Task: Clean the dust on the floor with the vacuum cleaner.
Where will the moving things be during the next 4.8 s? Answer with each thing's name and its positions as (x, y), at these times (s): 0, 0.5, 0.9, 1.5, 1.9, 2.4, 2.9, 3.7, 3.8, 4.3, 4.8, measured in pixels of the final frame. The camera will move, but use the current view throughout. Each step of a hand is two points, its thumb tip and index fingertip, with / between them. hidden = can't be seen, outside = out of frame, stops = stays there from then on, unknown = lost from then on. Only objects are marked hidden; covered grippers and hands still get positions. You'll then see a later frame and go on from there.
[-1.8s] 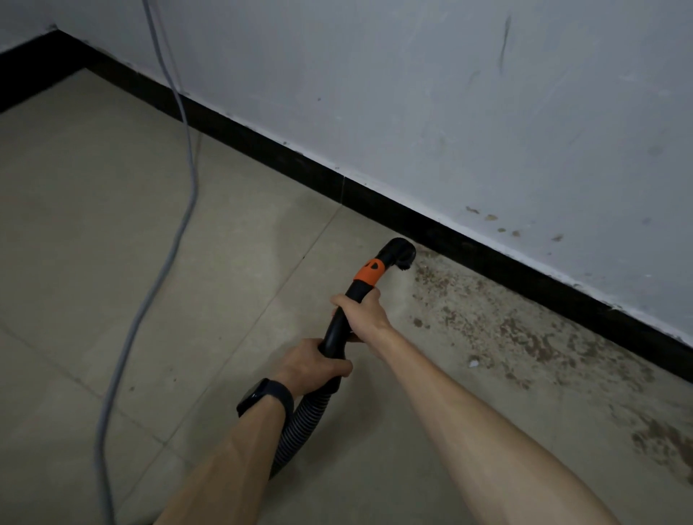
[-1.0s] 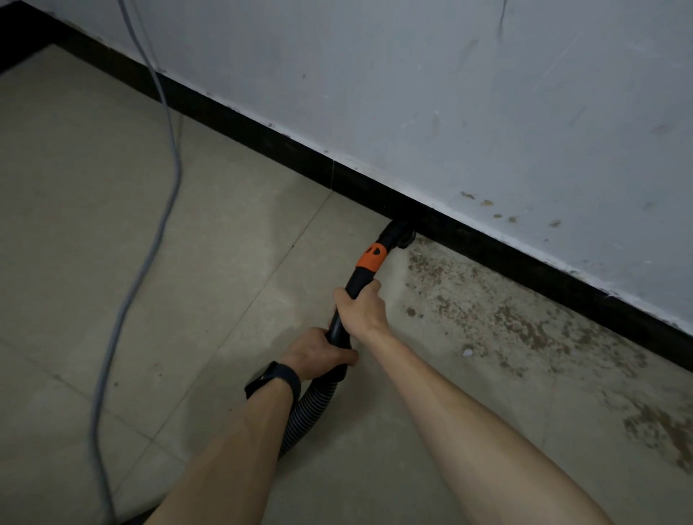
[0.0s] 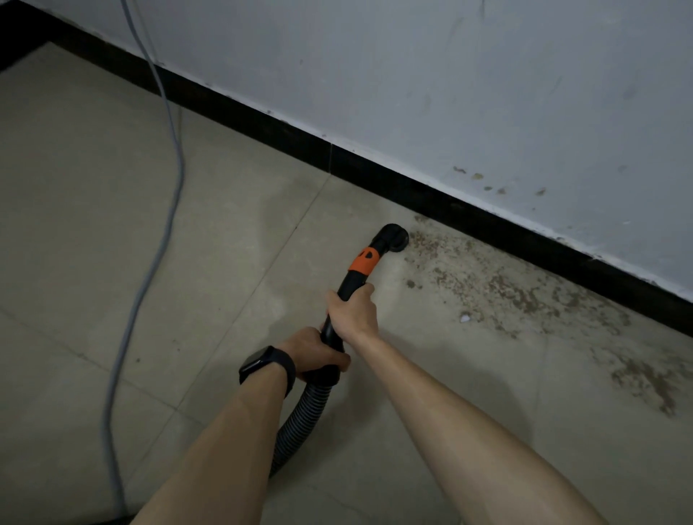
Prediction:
black vacuum hose and wand with orange collar and brush nozzle: (354, 281) (329, 327) (350, 318) (362, 263) (364, 248) (387, 249) (401, 246) (377, 304) (379, 310) (380, 329) (389, 285)
left hand: (346, 364)/(337, 359) (297, 431)/(299, 423) (322, 418)/(319, 407) (355, 344)/(345, 335) (360, 331)/(342, 319) (377, 332)/(367, 326) (390, 328)/(375, 324) (354, 403)/(341, 388) (353, 412)/(339, 396) (346, 430)/(331, 412) (364, 376)/(349, 368)
right hand: (331, 293)/(354, 286) (300, 338)/(325, 338) (324, 327)/(347, 327) (340, 268)/(369, 267) (343, 256)/(372, 253) (364, 256)/(391, 255) (376, 248)/(409, 251) (350, 311)/(375, 311) (352, 318)/(374, 319) (353, 336)/(377, 335) (364, 288)/(390, 290)

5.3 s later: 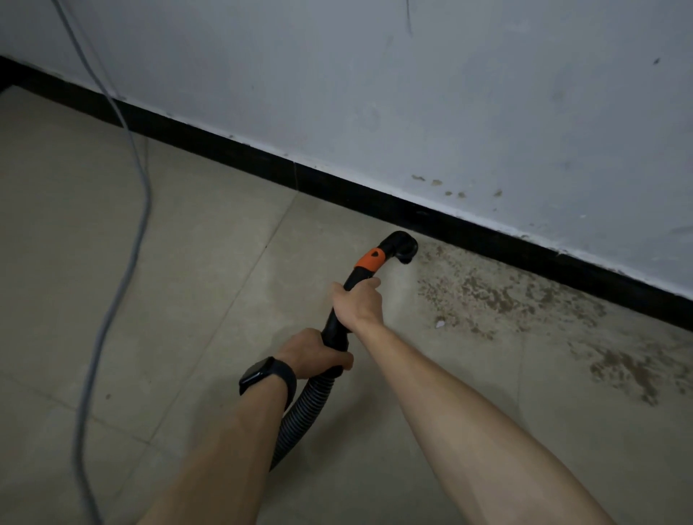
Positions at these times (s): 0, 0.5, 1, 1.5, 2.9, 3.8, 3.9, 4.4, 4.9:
black vacuum hose and wand with orange collar and brush nozzle: (361, 277) (379, 271) (383, 282) (371, 318) (379, 312) (399, 275) (407, 277) (403, 292) (403, 348)
left hand: (349, 363)/(337, 362) (374, 355)/(359, 351) (375, 375)/(358, 367) (348, 418)/(335, 406) (352, 405)/(338, 395) (396, 363)/(378, 359) (402, 366)/(383, 362) (383, 383)/(366, 378) (363, 449)/(351, 430)
right hand: (337, 283)/(370, 281) (359, 277)/(387, 274) (360, 290)/(393, 285) (344, 327)/(374, 323) (352, 318)/(376, 317) (378, 281)/(406, 279) (384, 283)/(411, 281) (379, 298)/(401, 298) (375, 355)/(397, 355)

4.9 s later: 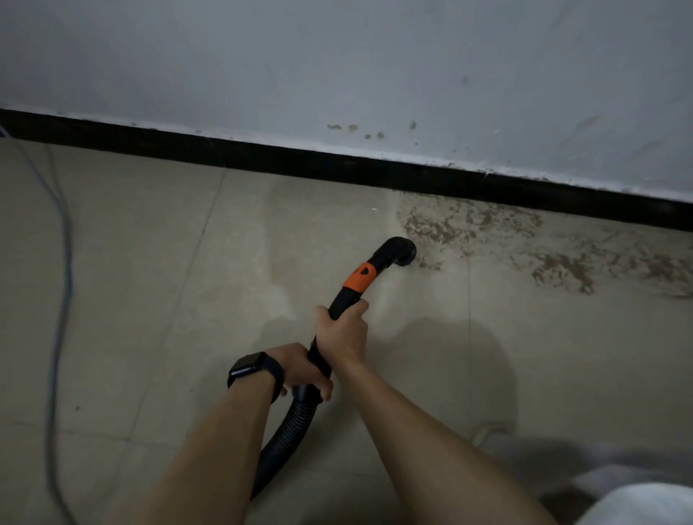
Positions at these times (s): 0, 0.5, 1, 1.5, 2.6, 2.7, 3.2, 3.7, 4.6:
black vacuum hose and wand with orange collar and brush nozzle: (349, 298) (355, 309) (347, 269) (356, 241) (369, 255) (368, 263) (368, 294) (370, 282) (363, 249)
left hand: (326, 395)/(316, 382) (326, 405)/(317, 389) (333, 358)/(315, 353) (355, 327)/(342, 326) (365, 343)/(353, 339) (362, 353)/(350, 347) (345, 391)/(336, 377) (351, 372)/(337, 361) (392, 329)/(380, 332)
right hand: (322, 310)/(345, 305) (329, 319)/(353, 315) (323, 279)/(346, 275) (331, 252)/(356, 246) (346, 266)/(371, 262) (345, 275)/(371, 270) (344, 304)/(372, 302) (345, 289)/(372, 288) (350, 268)/(370, 253)

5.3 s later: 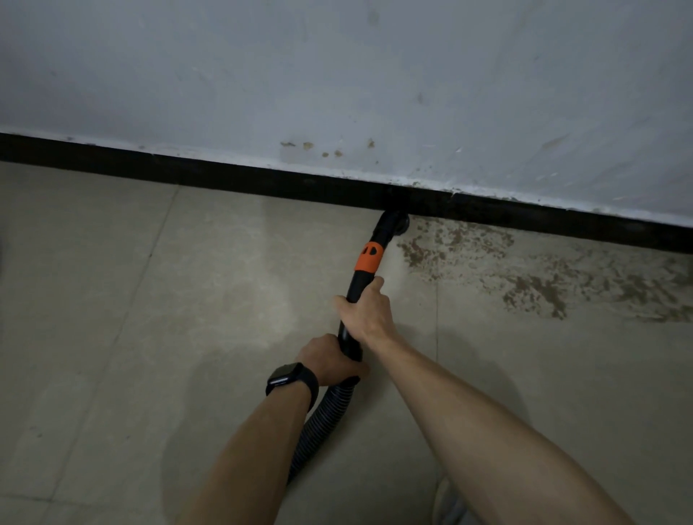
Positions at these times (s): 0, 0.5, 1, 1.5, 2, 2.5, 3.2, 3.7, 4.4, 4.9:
black vacuum hose and wand with orange collar and brush nozzle: (362, 281) (340, 282) (347, 318) (344, 291) (346, 273) (358, 269) (368, 300) (359, 330) (372, 291) (369, 270)
left hand: (362, 373)/(348, 364) (333, 381)/(323, 374) (312, 418)/(302, 405) (321, 386)/(309, 367) (321, 359)/(312, 335) (341, 340)/(327, 322) (349, 352)/(343, 341) (330, 381)/(324, 373) (355, 337)/(351, 325) (356, 305)/(343, 296)
right hand: (338, 299)/(365, 286) (316, 299)/(349, 287) (317, 328)/(346, 325) (319, 292)/(333, 296) (333, 253)/(341, 255) (351, 249)/(362, 252) (354, 281)/(359, 285) (354, 308)/(361, 312) (362, 274)/(371, 275) (356, 248)/(366, 254)

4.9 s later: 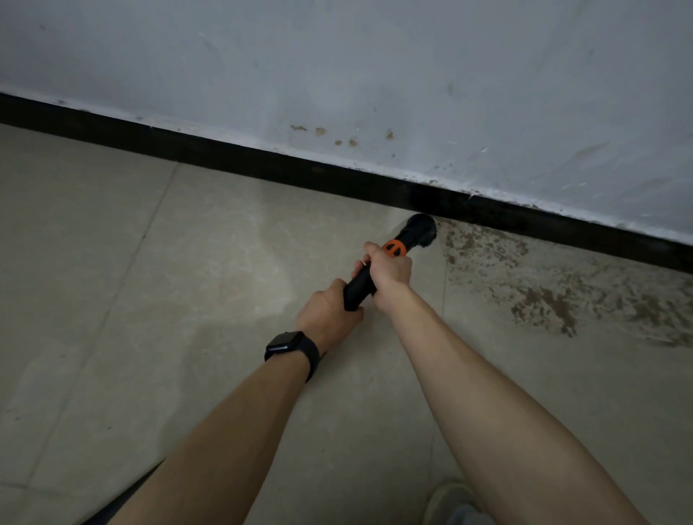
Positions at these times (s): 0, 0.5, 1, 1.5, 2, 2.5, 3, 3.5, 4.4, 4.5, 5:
black vacuum hose and wand with orange collar and brush nozzle: (376, 271) (385, 277) (402, 316) (387, 302) (384, 273) (394, 275) (391, 285) (93, 217) hidden hidden hidden
left hand: (359, 308)/(346, 297) (370, 320)/(357, 303) (372, 365)/(366, 340) (359, 350)/(354, 329) (365, 318)/(361, 304) (378, 320)/(374, 303) (359, 357)/(353, 337) outside/(29, 389) unknown
right hand: (363, 246)/(373, 253) (379, 253)/(386, 260) (405, 295)/(419, 305) (389, 283)/(405, 289) (380, 253)/(398, 255) (393, 253)/(408, 258) (382, 261)/(389, 264) outside/(67, 154) unknown

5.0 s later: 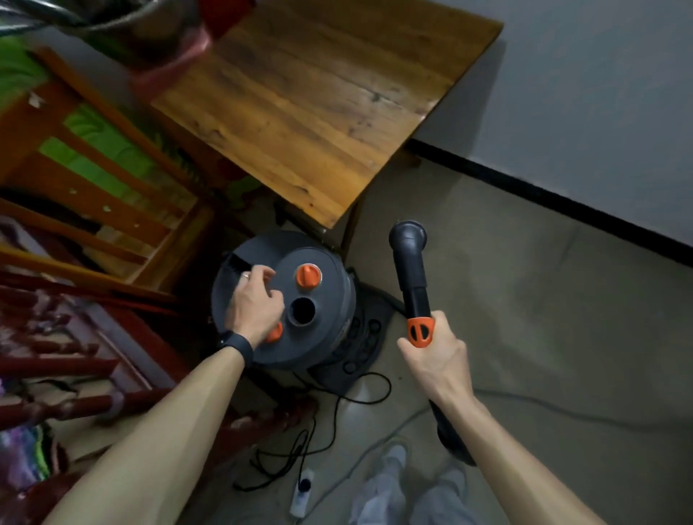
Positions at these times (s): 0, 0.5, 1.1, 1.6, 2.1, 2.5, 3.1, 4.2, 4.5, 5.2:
black vacuum hose and wand with orange collar and brush nozzle: (422, 341) (398, 353) (493, 369) (514, 421) (553, 477) outside hidden hidden hidden hidden
grey vacuum cleaner canister with orange knobs: (286, 303) (287, 304) (324, 322) (360, 343) (399, 387) (446, 465) outside outside outside outside
left hand: (275, 293)/(275, 275) (257, 276)/(265, 268) (298, 308)/(309, 301) (335, 323)/(342, 317) (385, 375)/(384, 370) (430, 472)/(426, 469) outside outside outside outside
right hand: (405, 339)/(419, 331) (383, 353)/(395, 350) (473, 368)/(489, 367) (493, 416)/(511, 420) (529, 466)/(549, 471) outside unknown

